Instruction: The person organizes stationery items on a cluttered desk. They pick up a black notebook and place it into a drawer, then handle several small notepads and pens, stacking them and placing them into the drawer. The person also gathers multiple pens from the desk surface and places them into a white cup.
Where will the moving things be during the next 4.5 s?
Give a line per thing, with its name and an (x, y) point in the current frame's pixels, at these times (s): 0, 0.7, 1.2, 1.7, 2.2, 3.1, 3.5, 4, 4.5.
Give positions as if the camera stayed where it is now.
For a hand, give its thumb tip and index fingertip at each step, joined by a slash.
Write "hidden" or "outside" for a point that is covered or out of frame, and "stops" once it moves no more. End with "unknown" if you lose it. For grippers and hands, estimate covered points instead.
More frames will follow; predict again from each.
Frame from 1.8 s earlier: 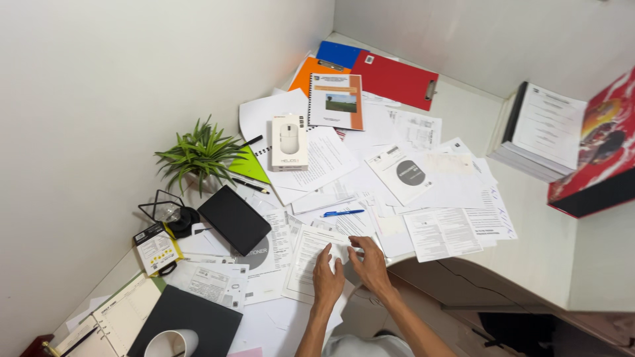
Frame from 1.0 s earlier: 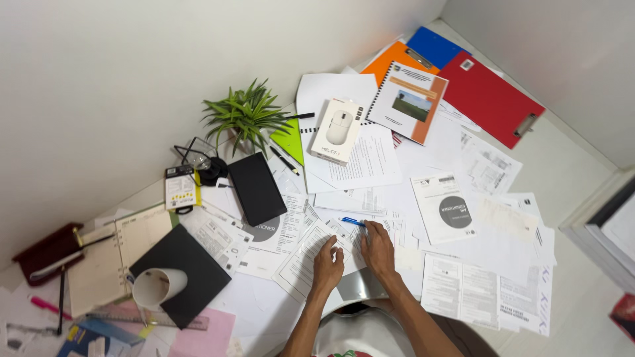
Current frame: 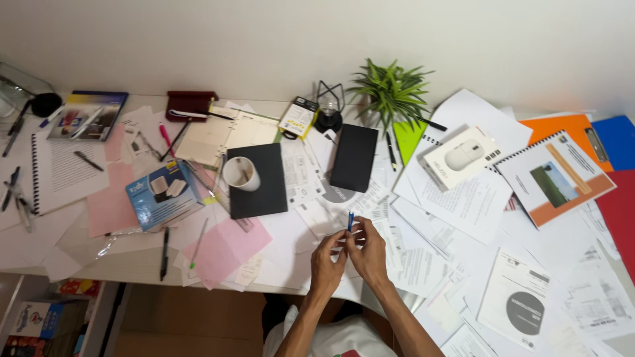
blue ballpoint pen: (350, 224) (260, 178) (249, 177) (243, 180) (246, 182) (251, 160) stops
left hand: (347, 248)/(345, 230) (255, 206)/(247, 190) (234, 193)/(229, 167) (244, 192)/(246, 169) (250, 193)/(257, 181) (239, 192)/(240, 163) (288, 198)/(298, 177) (369, 189)/(375, 171) (406, 164)/(410, 152)
right hand: (348, 233)/(352, 218) (259, 182)/(266, 180) (253, 183)/(255, 173) (251, 183)/(254, 171) (251, 182)/(257, 169) (287, 189)/(286, 176) (334, 189)/(335, 178) (407, 171)/(412, 160) (436, 140)/(439, 130)

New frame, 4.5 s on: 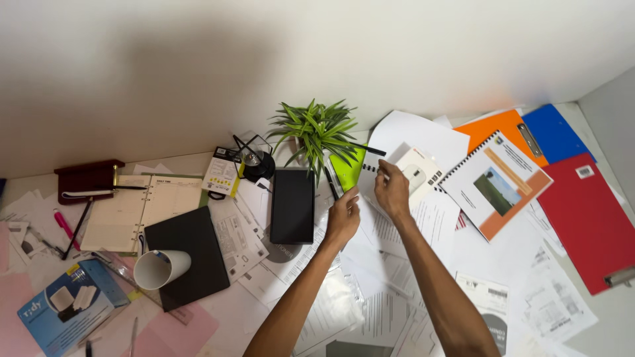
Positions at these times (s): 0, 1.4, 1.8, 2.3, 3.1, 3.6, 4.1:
black marker pen: (369, 149) (333, 185) (239, 235) (167, 258) (162, 261) stops
left hand: (353, 204)/(355, 188) (329, 216)/(329, 197) (241, 271)/(235, 244) (162, 295)/(156, 265) (159, 285)/(156, 260) (189, 284)/(194, 268) (294, 261)/(300, 245)
right hand: (380, 173)/(381, 160) (338, 208)/(338, 198) (250, 258)/(246, 241) (168, 274)/(172, 261) (173, 276)/(172, 264) (249, 258)/(250, 249) (328, 238)/(330, 226)

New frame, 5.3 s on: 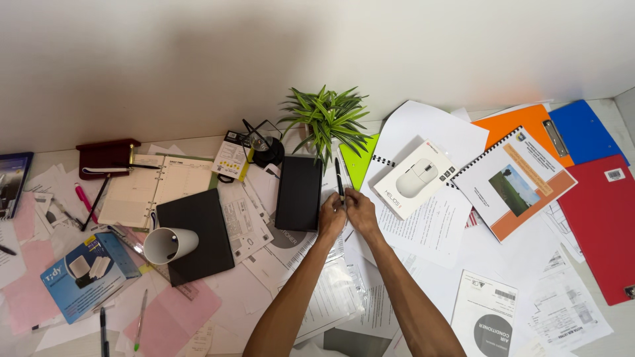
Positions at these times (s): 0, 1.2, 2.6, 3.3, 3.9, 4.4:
black pen with cream tip: (339, 181) (222, 243) (163, 255) (199, 239) (180, 246) (172, 253)
left hand: (340, 207)/(338, 194) (231, 260)/(212, 236) (156, 264)/(153, 245) (195, 243)/(196, 234) (175, 251)/(181, 238) (126, 275)/(130, 265)
right hand: (350, 198)/(348, 190) (239, 249)/(238, 240) (177, 246)/(179, 236) (185, 251)/(184, 238) (197, 252)/(198, 239) (199, 272)/(202, 266)

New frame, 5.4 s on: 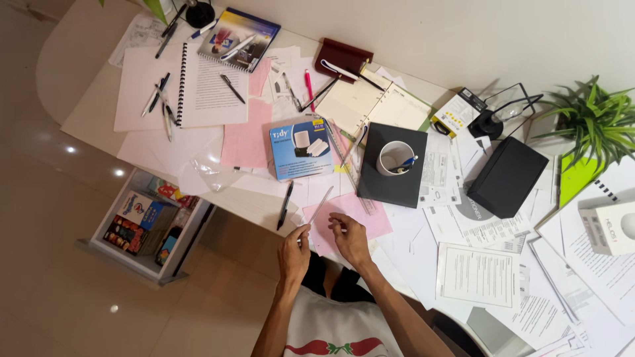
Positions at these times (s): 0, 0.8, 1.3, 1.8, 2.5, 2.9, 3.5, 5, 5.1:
clear pen with green cap: (319, 207) (309, 208) (294, 202) (319, 171) (370, 142) (379, 147) hidden (380, 161) (380, 161)
left hand: (305, 233)/(307, 225) (303, 227)/(309, 218) (297, 223)/(304, 216) (320, 201)/(329, 187) (371, 153)/(375, 146) (374, 159)/(378, 149) (371, 171)/(377, 160) (278, 211)/(279, 203) (278, 213)/(280, 204)
right hand: (336, 221)/(332, 215) (318, 225)/(321, 220) (304, 224)/(308, 221) (329, 200)/(336, 195) (383, 164)/(377, 152) (388, 162)/(382, 153) (384, 170)/(381, 161) (286, 213)/(288, 207) (285, 214)/(287, 207)

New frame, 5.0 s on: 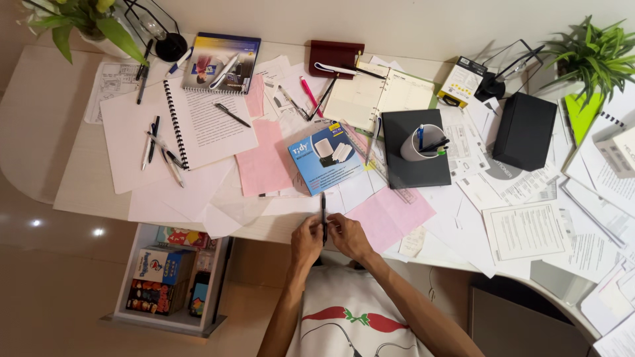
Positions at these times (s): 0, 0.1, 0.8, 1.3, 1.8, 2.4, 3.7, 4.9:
black retractable pen: (323, 218) (324, 220) (352, 212) (416, 173) (438, 134) (425, 140) (426, 143) hidden
left hand: (320, 225)/(317, 217) (320, 227)/(318, 218) (351, 224)/(348, 213) (394, 178)/(393, 167) (407, 160)/(396, 141) (411, 156)/(414, 137) (428, 162)/(422, 134) (355, 179)/(357, 175)
right hand: (332, 226)/(330, 219) (331, 227)/(330, 220) (354, 232)/(358, 223) (432, 183)/(435, 178) (445, 136)/(451, 128) (432, 129)/(431, 123) (449, 141)/(444, 133) (388, 166)/(383, 158)

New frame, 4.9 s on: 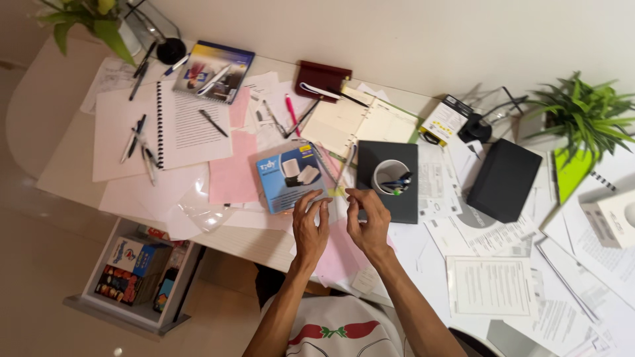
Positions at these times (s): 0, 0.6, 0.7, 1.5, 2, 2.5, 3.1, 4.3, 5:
white pen with black clip: (149, 166) (149, 166) (149, 166) (172, 176) (169, 166) (208, 149) (290, 159) (384, 176) (381, 174)
left hand: (325, 204)/(329, 200) (223, 198)/(223, 190) (200, 191)/(200, 183) (176, 180)/(175, 182) (173, 165)/(179, 166) (213, 163)/(218, 165) (281, 180)/(285, 177) (368, 181)/(377, 172) (366, 176)/(373, 166)
right hand: (354, 198)/(349, 190) (247, 185)/(242, 177) (227, 183)/(224, 175) (180, 198)/(185, 197) (177, 191)/(181, 190) (207, 180)/(220, 167) (292, 174)/(300, 166) (386, 177)/(394, 169) (392, 172)/(400, 165)

